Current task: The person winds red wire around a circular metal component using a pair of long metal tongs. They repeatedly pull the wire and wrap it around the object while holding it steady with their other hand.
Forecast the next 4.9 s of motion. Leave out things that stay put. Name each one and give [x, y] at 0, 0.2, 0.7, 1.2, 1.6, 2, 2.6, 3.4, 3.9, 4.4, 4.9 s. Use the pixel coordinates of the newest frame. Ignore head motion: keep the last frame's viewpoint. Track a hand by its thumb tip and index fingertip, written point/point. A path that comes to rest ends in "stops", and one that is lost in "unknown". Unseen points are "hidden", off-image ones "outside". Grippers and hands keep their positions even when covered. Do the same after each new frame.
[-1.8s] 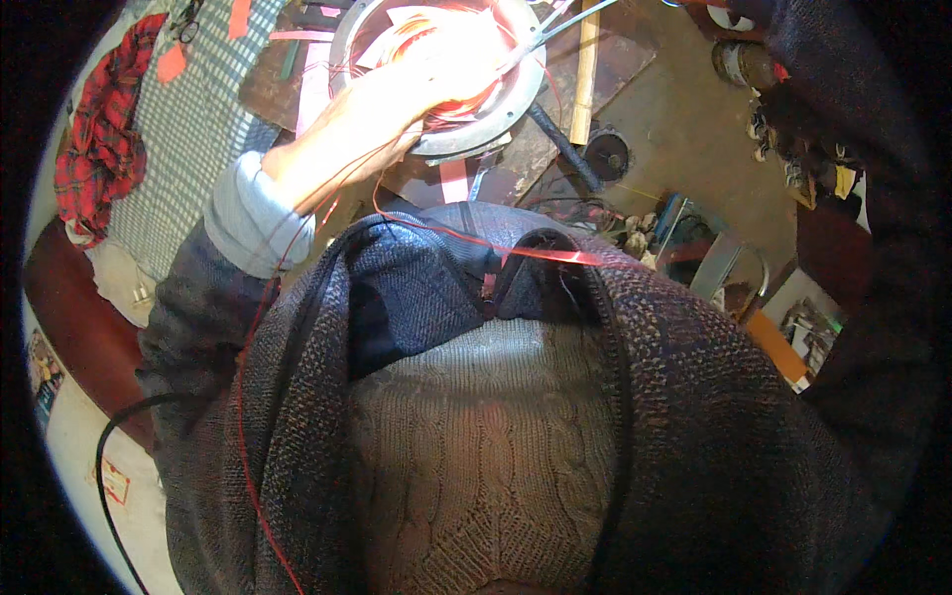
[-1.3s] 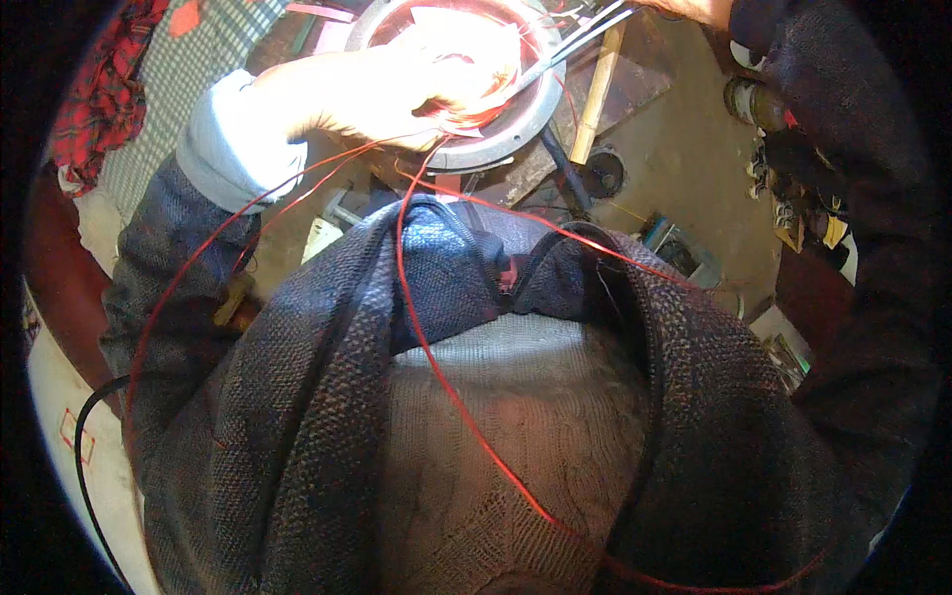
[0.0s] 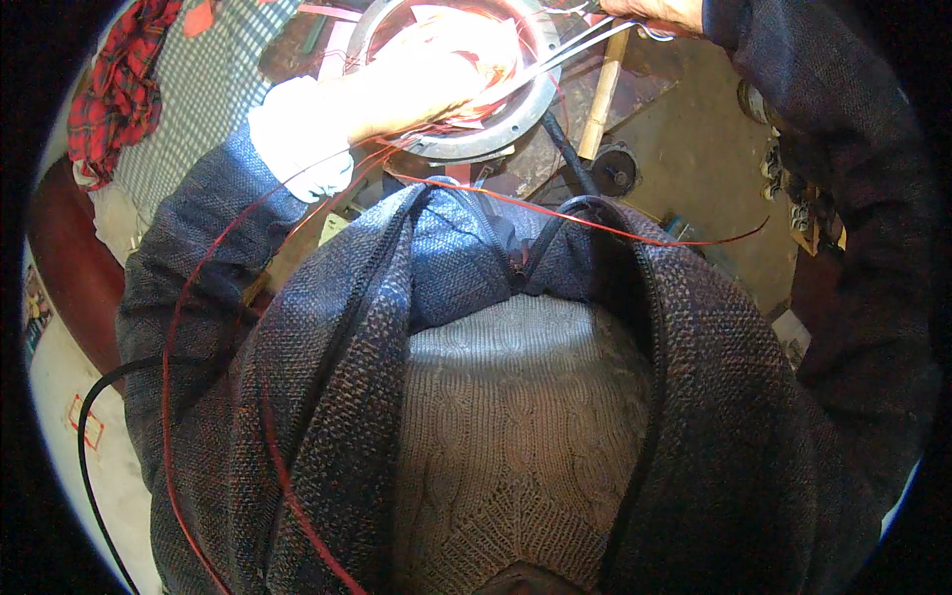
long metal scissors (tongs): [547, 62] [548, 66] [558, 59] [552, 60] [546, 63] [542, 77] [549, 111] [542, 117] [541, 100] [522, 115] [489, 113]
left hand: [508, 78]/[505, 82] [505, 75]/[501, 80] [466, 98]/[487, 75] [480, 94]/[505, 73] [479, 93]/[504, 72] [474, 86]/[493, 68] [475, 91]/[503, 70] [472, 99]/[509, 73] [480, 82]/[518, 56] [485, 72]/[525, 47] [421, 72]/[468, 31]
right hand: [640, 24]/[619, 8] [654, 27]/[621, 5] [667, 18]/outside [625, 15]/[626, 3] [632, 31]/[626, 13] [643, 71]/[634, 47] [634, 150]/[648, 126] [611, 175]/[647, 145] [626, 133]/[637, 107] [574, 159]/[593, 138] [578, 166]/[593, 152]

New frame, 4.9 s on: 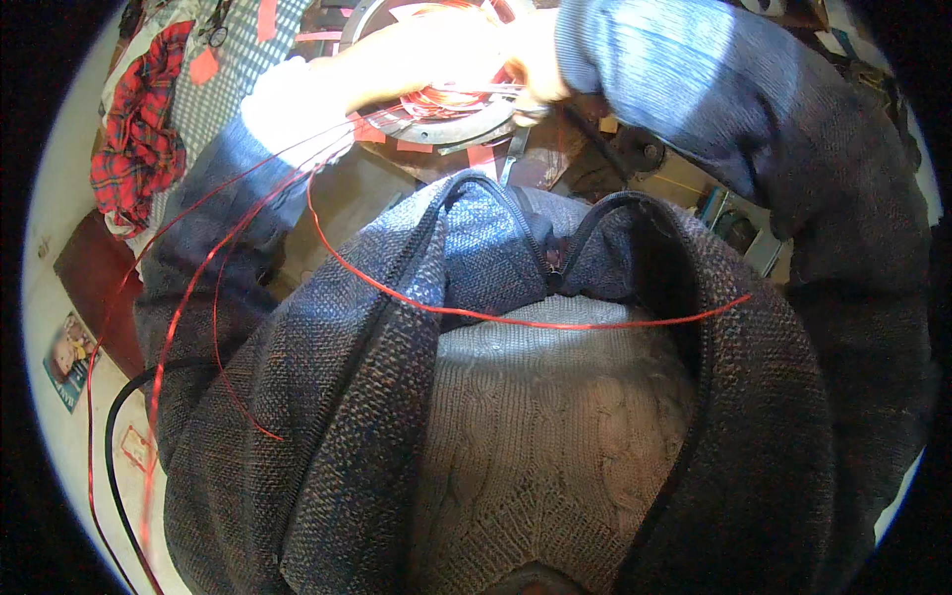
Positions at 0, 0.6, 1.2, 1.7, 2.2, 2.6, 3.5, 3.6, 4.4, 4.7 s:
long metal scissors (tongs): [483, 89] [662, 9] outside outside [668, 71] [647, 212] [544, 104] [539, 100] [529, 105] [529, 114]
round metal motor stator with red wire windings: [442, 59] [446, 54] [452, 52] [455, 53] [474, 43] [470, 48] [470, 50] [464, 51] [459, 62] [466, 61]
left hand: [404, 61]/[440, 15] [344, 42]/[351, 25] [383, 105]/[370, 83] [383, 64]/[370, 42] outside [316, 89]/[321, 76] [481, 37]/[495, 33] [486, 40]/[497, 32] [435, 72]/[473, 82] [445, 78]/[446, 80]
right hand: [584, 124]/[597, 109] [644, 29]/[629, 36] outside outside [605, 62]/[604, 54] [626, 279]/[641, 260] [645, 150]/[655, 125] [640, 146]/[652, 122] [614, 158]/[624, 128] [612, 179]/[632, 144]

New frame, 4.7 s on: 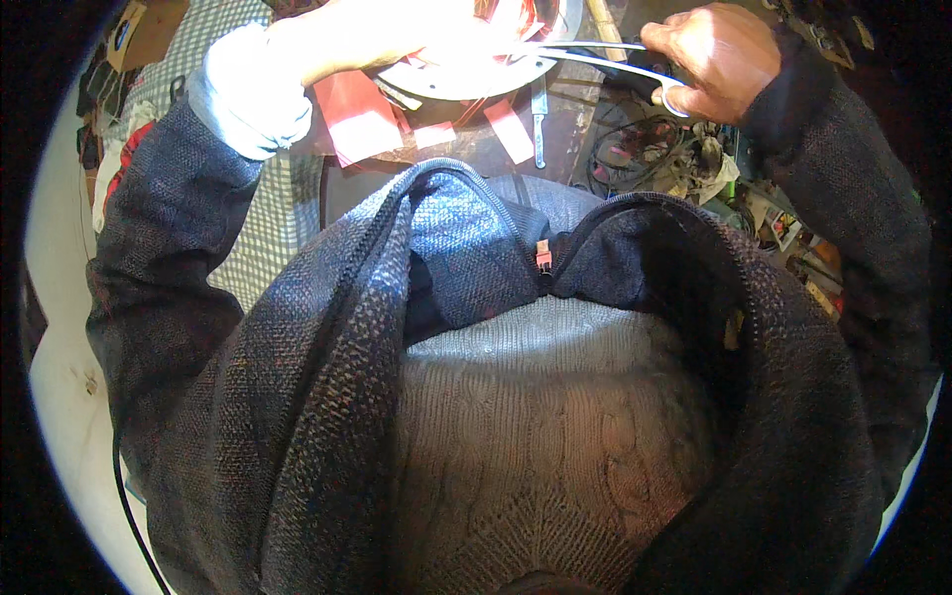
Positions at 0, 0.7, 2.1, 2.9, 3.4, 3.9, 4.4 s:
long metal scissors (tongs): [558, 52] [584, 77] [629, 109] [630, 103] [626, 103] [624, 118] [628, 116]
round metal motor stator with red wire windings: [469, 18] hidden hidden outside [472, 4] stops
right hand: [670, 94]/[674, 53] [733, 147]/[719, 96] [714, 192]/[723, 156] [719, 190]/[725, 158] [706, 188]/[715, 154] [702, 203]/[711, 172] [718, 206]/[720, 168]

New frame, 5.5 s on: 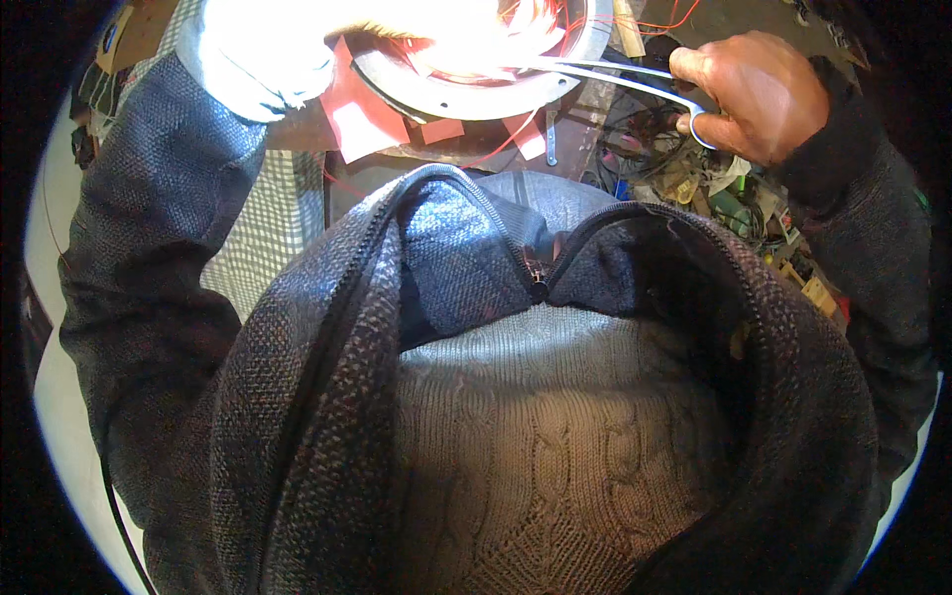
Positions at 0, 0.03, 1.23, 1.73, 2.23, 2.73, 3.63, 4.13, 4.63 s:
long metal scissors (tongs): [568, 65] [564, 66] [550, 74] [542, 66] [537, 64] [540, 47] [757, 0] hidden hidden
round metal motor stator with red wire windings: [476, 27] [477, 26] [466, 19] [467, 11] [468, 11] [469, 5] [479, 1] outside [463, 0]
left hand: [413, 47]/[443, 32] [412, 48]/[443, 33] [396, 50]/[429, 33] [414, 46]/[445, 31] [425, 45]/[455, 33] [425, 43]/[453, 32] [364, 63]/[346, 25] [383, 26]/[349, 15] [390, 17]/outside
right hand: [700, 115]/[690, 74] [698, 120]/[689, 79] [649, 151]/[664, 118] [592, 125]/[577, 74] [570, 105]/[558, 75] [560, 73]/[551, 76] [797, 74]/[806, 48] outside outside

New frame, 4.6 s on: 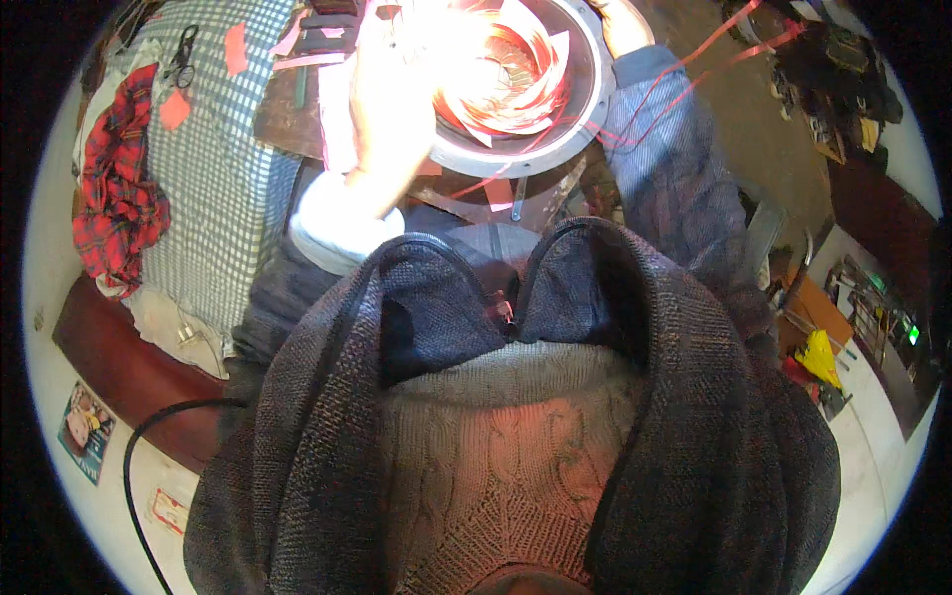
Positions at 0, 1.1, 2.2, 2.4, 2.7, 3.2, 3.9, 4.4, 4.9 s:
long metal scissors (tongs): hidden [578, 118] [535, 143] [521, 155] [501, 169] [470, 170] [461, 160] [507, 190] [431, 240]
round metal motor stator with red wire windings: [498, 77] [440, 129] [448, 105] [443, 108] [438, 117] [423, 118] [418, 119] [419, 126] [422, 119]
left hand: [421, 63]/[403, 25] [469, 154]/[498, 140] [385, 139]/[401, 141] [379, 148]/[398, 150] [391, 162]/[412, 162] [398, 156]/[417, 155] [438, 147]/[458, 151] [386, 181]/[411, 134] [431, 188]/[463, 153]
right hand: outside [712, 161]/[696, 122] [650, 191]/[623, 151] [624, 207]/[591, 162] [598, 222]/[544, 170] [530, 234]/[507, 182] [514, 216]/[494, 180] [631, 229]/[616, 161] [520, 209]/[478, 176]

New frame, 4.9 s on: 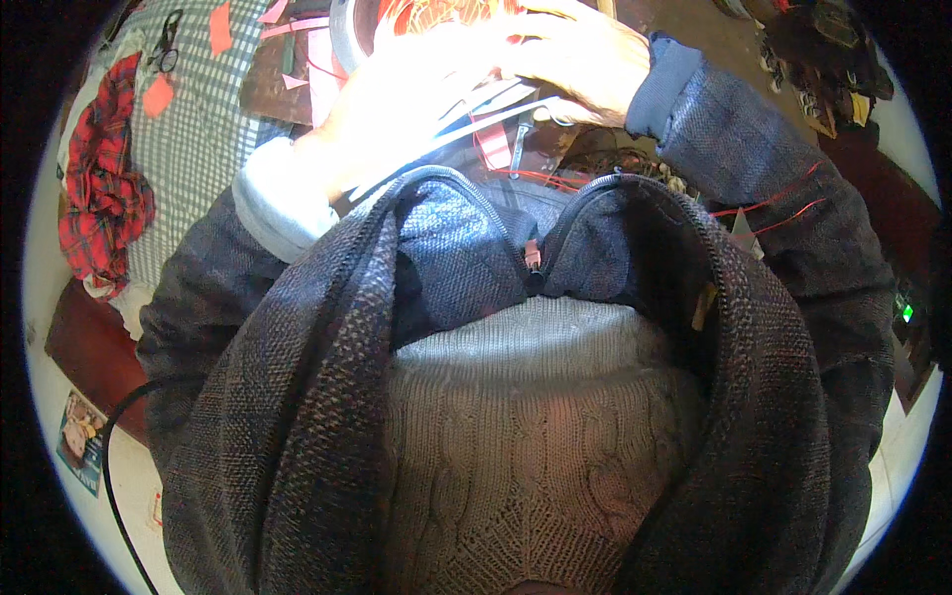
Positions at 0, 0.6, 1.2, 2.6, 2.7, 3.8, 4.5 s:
long metal scissors (tongs): [454, 134] outside outside outside outside outside [673, 55]
round metal motor stator with red wire windings: [443, 27] [455, 13] [458, 14] [454, 22] [452, 21] [462, 26] [440, 7]
left hand: [450, 95]/[483, 59] [475, 52]/outside outside [448, 37]/[464, 28] [408, 4]/outside outside [490, 33]/[498, 17]
right hand: [545, 103]/[506, 65] [751, 56]/[738, 9] [609, 9]/[596, 17] outside outside outside [777, 131]/[769, 82]

